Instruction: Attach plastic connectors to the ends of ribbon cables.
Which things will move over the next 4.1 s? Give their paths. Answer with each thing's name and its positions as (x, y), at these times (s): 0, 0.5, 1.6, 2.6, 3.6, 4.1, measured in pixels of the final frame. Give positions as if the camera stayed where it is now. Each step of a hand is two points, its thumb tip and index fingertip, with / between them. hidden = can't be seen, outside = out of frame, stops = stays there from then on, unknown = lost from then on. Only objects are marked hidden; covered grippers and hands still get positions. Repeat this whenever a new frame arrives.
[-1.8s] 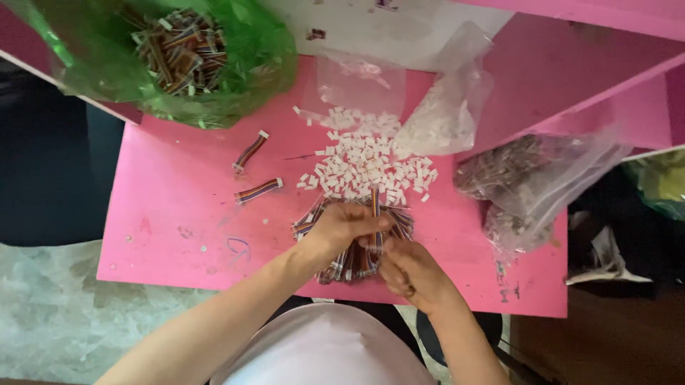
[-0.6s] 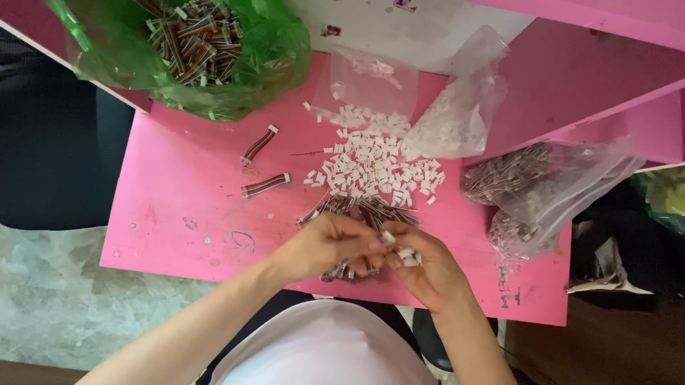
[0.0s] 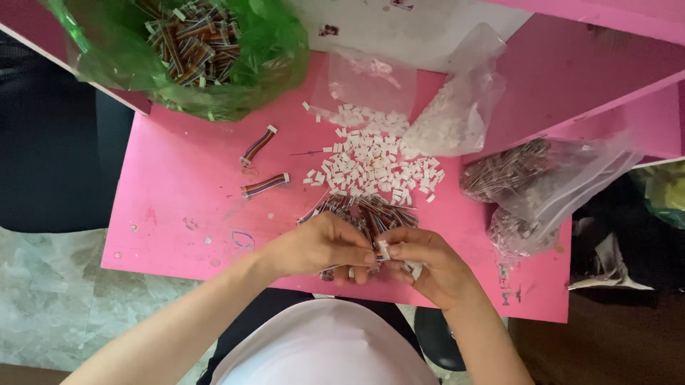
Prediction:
multicolored ribbon cable: (348, 264) (347, 253) hidden hidden (359, 246) (363, 244)
small white plastic connector: (383, 249) (388, 245) (382, 234) (380, 238) (374, 244) (378, 243)
handful of white plastic connectors: (413, 268) (420, 264) (414, 242) (410, 247) stops
left hand: (368, 259)/(371, 269) (369, 250)/(371, 258) (371, 245)/(367, 255) (374, 244)/(365, 255) (357, 244)/(354, 252) (356, 237)/(354, 237)
right hand: (398, 252)/(383, 244) (401, 246)/(388, 236) (386, 243)/(384, 233) (383, 246)/(380, 237) (377, 249)/(374, 238) (383, 248)/(377, 238)

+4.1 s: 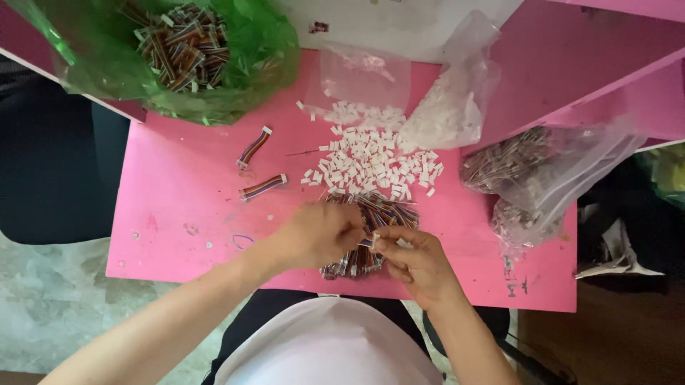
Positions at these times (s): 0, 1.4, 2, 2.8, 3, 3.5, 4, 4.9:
multicolored ribbon cable: (359, 242) (340, 211) (262, 161) stops
multicolored ribbon cable: hidden hidden hidden (387, 205) (383, 199) (374, 212) (362, 212) (356, 227)
small white plastic connector: (375, 241) (354, 215) (281, 153) stops
left hand: (354, 235)/(352, 235) (340, 219)/(341, 215) (359, 216)/(361, 205) (385, 218)/(392, 224) (383, 207)/(393, 207) (384, 218)/(387, 226) (370, 214)/(377, 220) (370, 234)/(375, 245)
right hand: (382, 245)/(377, 235) (387, 227)/(384, 225) (392, 231)/(396, 229) (393, 233)/(390, 238) (380, 235)/(378, 235) (387, 201)/(381, 208) (396, 198)/(379, 200) (396, 226)/(380, 218)

